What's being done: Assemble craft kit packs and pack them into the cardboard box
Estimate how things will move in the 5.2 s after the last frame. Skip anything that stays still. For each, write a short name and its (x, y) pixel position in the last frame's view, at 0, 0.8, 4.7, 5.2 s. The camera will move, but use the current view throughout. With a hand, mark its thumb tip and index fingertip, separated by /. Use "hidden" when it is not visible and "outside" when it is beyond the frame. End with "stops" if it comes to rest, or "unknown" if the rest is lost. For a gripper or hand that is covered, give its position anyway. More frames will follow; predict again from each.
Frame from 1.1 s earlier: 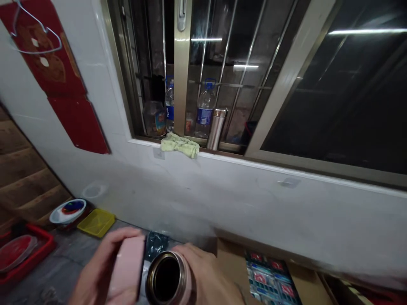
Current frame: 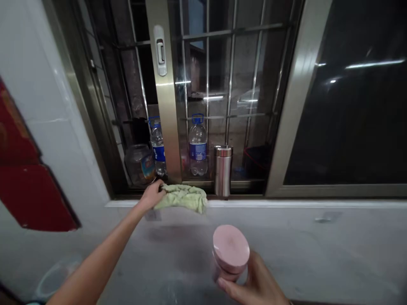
pink thermos body: (226, 269) (199, 181) hidden hidden
pink thermos lid: (230, 247) (203, 159) hidden hidden
left hand: (165, 190)/(166, 185) (179, 172)/(183, 172) unknown
right hand: (225, 279)/(219, 252) (192, 178)/(202, 172) unknown

